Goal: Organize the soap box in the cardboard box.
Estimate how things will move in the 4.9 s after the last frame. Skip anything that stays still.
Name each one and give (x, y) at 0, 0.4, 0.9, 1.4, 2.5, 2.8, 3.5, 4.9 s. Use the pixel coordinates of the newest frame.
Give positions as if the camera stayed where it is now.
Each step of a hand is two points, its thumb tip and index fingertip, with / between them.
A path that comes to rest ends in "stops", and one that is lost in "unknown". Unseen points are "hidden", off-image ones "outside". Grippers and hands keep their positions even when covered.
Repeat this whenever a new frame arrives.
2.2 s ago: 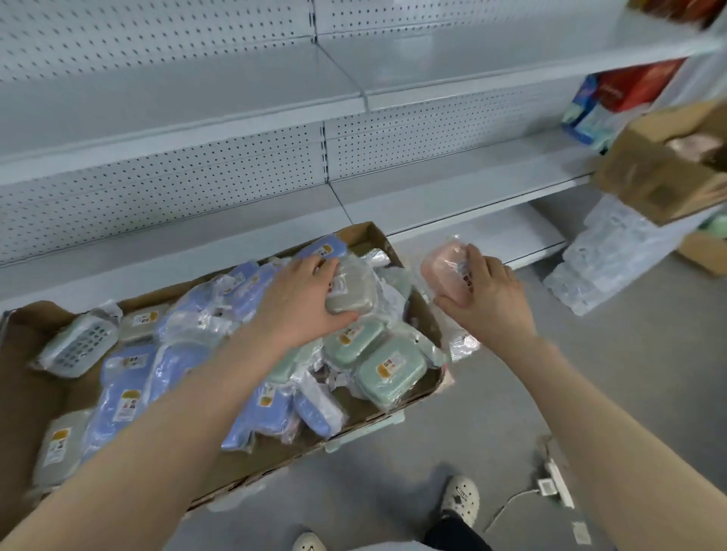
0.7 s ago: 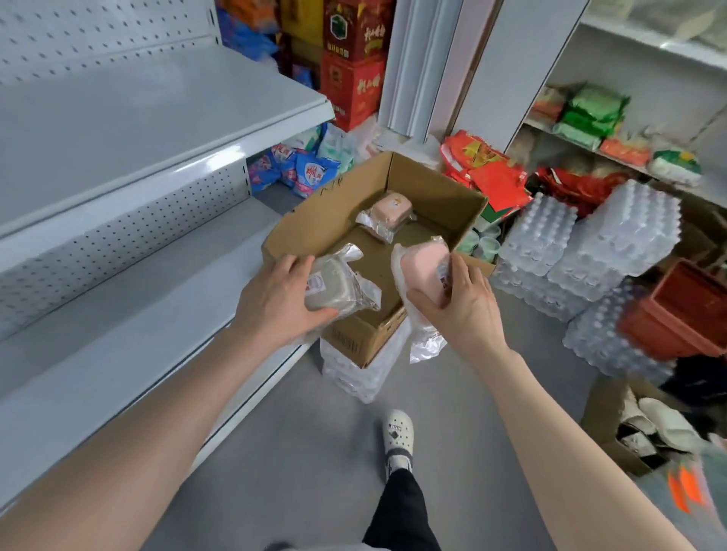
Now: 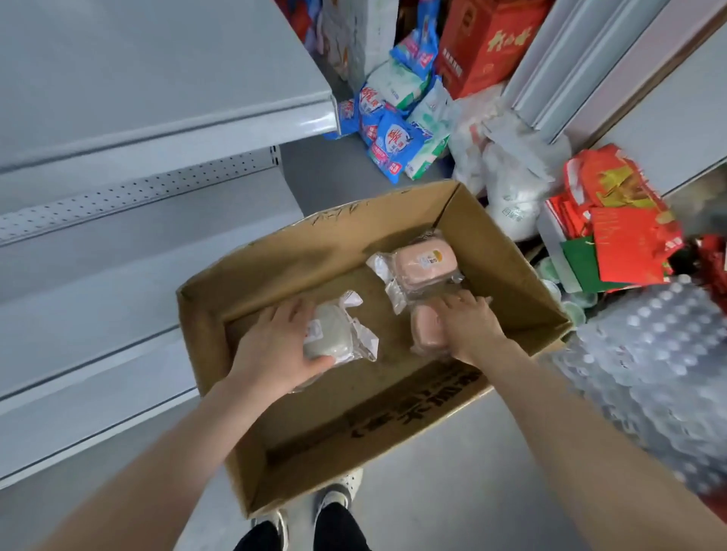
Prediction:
wrapped gray soap box: (327, 333) (339, 332) (333, 344) (284, 331) hidden hidden hidden hidden
wrapped pink soap box: (434, 326) (441, 315) stops
left hand: (338, 355)/(311, 298) (349, 354)/(327, 305) (318, 350)/(302, 299) (219, 353)/(175, 311) outside outside unknown
right hand: (428, 353)/(429, 302) (442, 333)/(429, 292) (371, 346)/(360, 311) (312, 345)/(283, 305) outside outside unknown

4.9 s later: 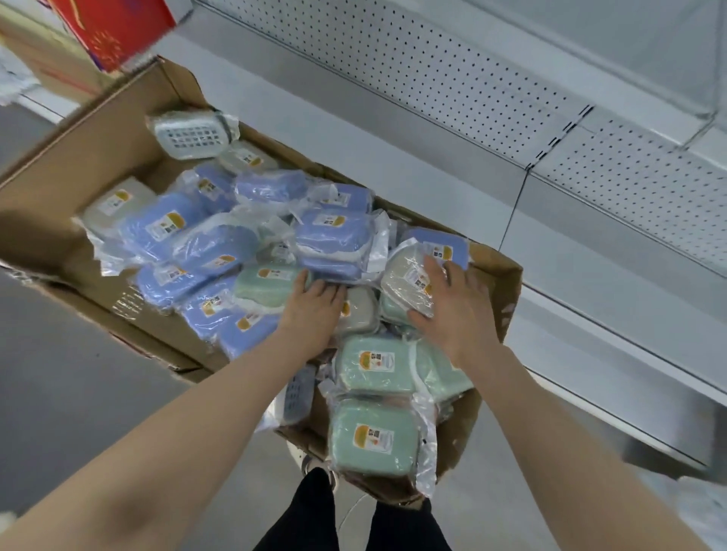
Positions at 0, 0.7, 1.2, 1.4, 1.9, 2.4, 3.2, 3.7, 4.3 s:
wrapped gray soap box: (354, 309) (356, 291) (367, 295) (368, 333) (360, 317) (372, 311) outside outside outside
wrapped gray soap box: (411, 279) (452, 264) (443, 279) (448, 298) (441, 311) (450, 312) outside outside outside
left hand: (334, 325)/(345, 279) (338, 329)/(338, 269) (353, 332)/(350, 264) (358, 363)/(359, 298) (352, 350)/(346, 285) (369, 346)/(351, 281) outside outside outside
right hand: (410, 308)/(429, 256) (438, 285)/(477, 246) (435, 305)/(461, 259) (437, 299)/(465, 281) (463, 324)/(415, 288) (451, 339)/(469, 281) outside outside outside

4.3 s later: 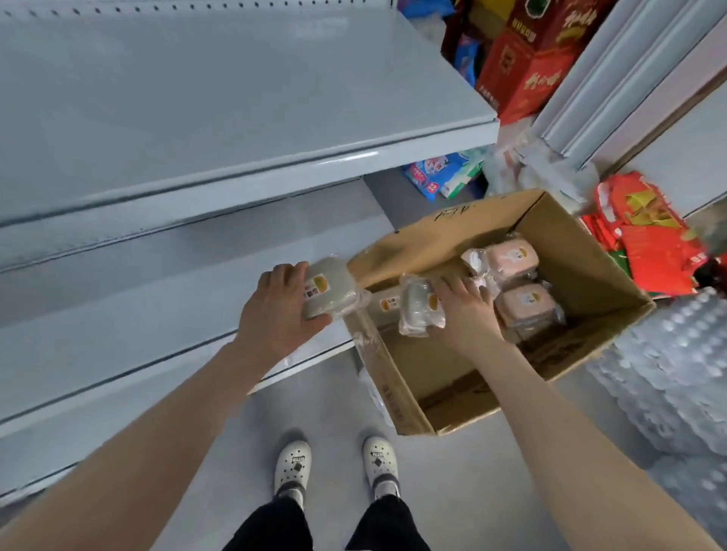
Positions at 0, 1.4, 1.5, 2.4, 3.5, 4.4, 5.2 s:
wrapped gray soap box: (327, 287) (397, 302) hidden hidden hidden hidden hidden
wrapped gray soap box: (420, 304) (427, 285) (406, 290) (399, 320) stops
left hand: (326, 321)/(303, 274) (377, 327)/(352, 290) (375, 328)/(353, 295) (258, 405)/(234, 377) outside outside unknown
right hand: (429, 325)/(432, 274) (451, 301)/(432, 261) (429, 301)/(406, 266) (328, 339)/(301, 304) outside outside unknown

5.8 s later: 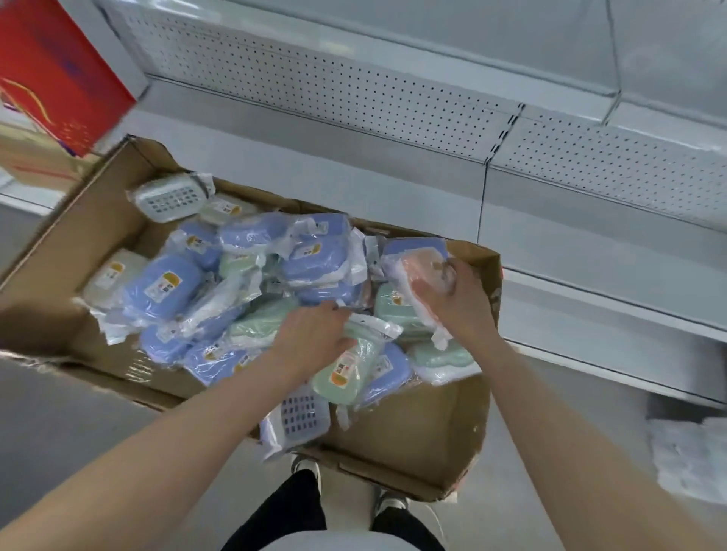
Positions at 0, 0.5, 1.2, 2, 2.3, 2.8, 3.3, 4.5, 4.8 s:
wrapped pink soap box: (423, 277) (414, 286) (425, 288) (557, 333) outside outside outside outside outside
wrapped pink soap box: hidden (349, 277) (356, 276) (482, 309) outside outside outside outside outside
left hand: (356, 334)/(345, 307) (345, 292)/(351, 277) (352, 298)/(350, 260) (449, 329)/(459, 261) (647, 424)/(671, 350) outside outside outside outside
right hand: (412, 276)/(440, 265) (402, 303)/(427, 267) (409, 303)/(444, 268) (547, 366)/(609, 338) outside outside outside outside outside

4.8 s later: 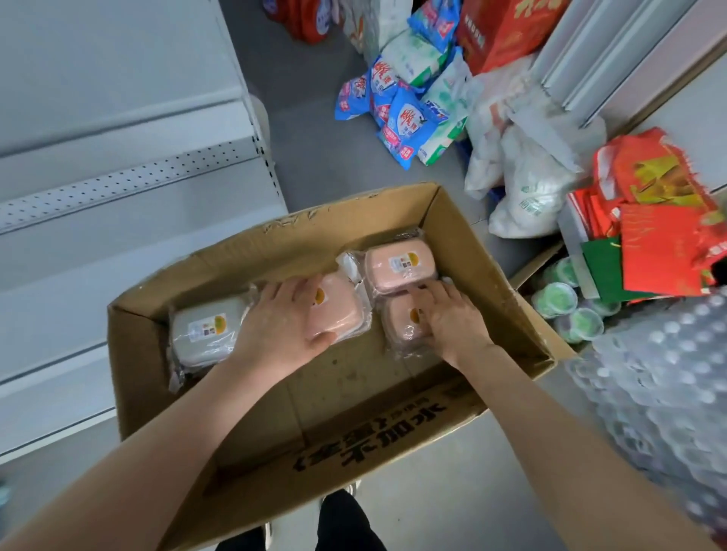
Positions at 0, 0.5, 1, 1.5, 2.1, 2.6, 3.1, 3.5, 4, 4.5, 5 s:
wrapped pink soap box: (333, 306) (417, 255) (415, 258) (375, 303) hidden hidden hidden hidden hidden hidden hidden
left hand: (336, 332)/(316, 276) (415, 274)/(408, 224) (400, 266)/(393, 219) (143, 367)/(135, 325) outside outside outside outside outside outside outside
right hand: (417, 330)/(410, 282) (455, 281)/(471, 222) (463, 262)/(461, 220) (269, 321)/(241, 273) outside outside outside outside outside outside outside

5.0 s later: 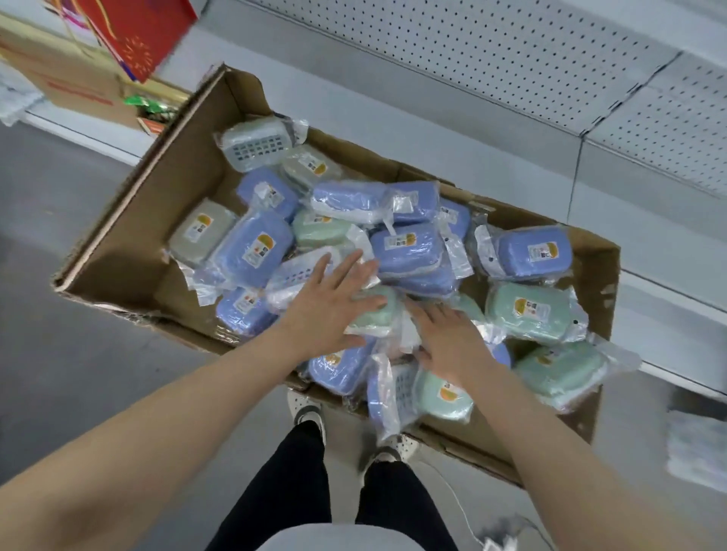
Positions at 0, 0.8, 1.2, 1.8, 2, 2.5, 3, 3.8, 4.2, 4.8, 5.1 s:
wrapped pink soap box: (399, 349) (394, 345) (421, 296) (380, 236) (383, 232) (408, 230) (448, 233) (420, 256) (458, 287) outside outside
wrapped gray soap box: (311, 167) (311, 167) (311, 167) (311, 167) (311, 167) (318, 170) (316, 156) (327, 280) (355, 294) (681, 420) outside
wrapped green soap box: (373, 309) (355, 275) (358, 279) (373, 298) (373, 298) (373, 298) (373, 298) (373, 298) hidden hidden hidden
left hand: (360, 343)/(377, 294) (330, 285)/(330, 253) (341, 286)/(353, 249) (291, 232)/(302, 209) (284, 181)/(296, 159) (302, 181)/(332, 152) (292, 186)/(304, 132) (283, 258)/(359, 243) (325, 321)/(355, 260) (649, 453)/(698, 367) outside
right hand: (420, 358)/(413, 309) (397, 354)/(372, 312) (446, 314)/(443, 255) (380, 269)/(403, 212) (380, 257)/(407, 213) (396, 255)/(438, 221) (434, 262)/(473, 227) (412, 281)/(444, 239) (440, 308)/(487, 270) outside outside

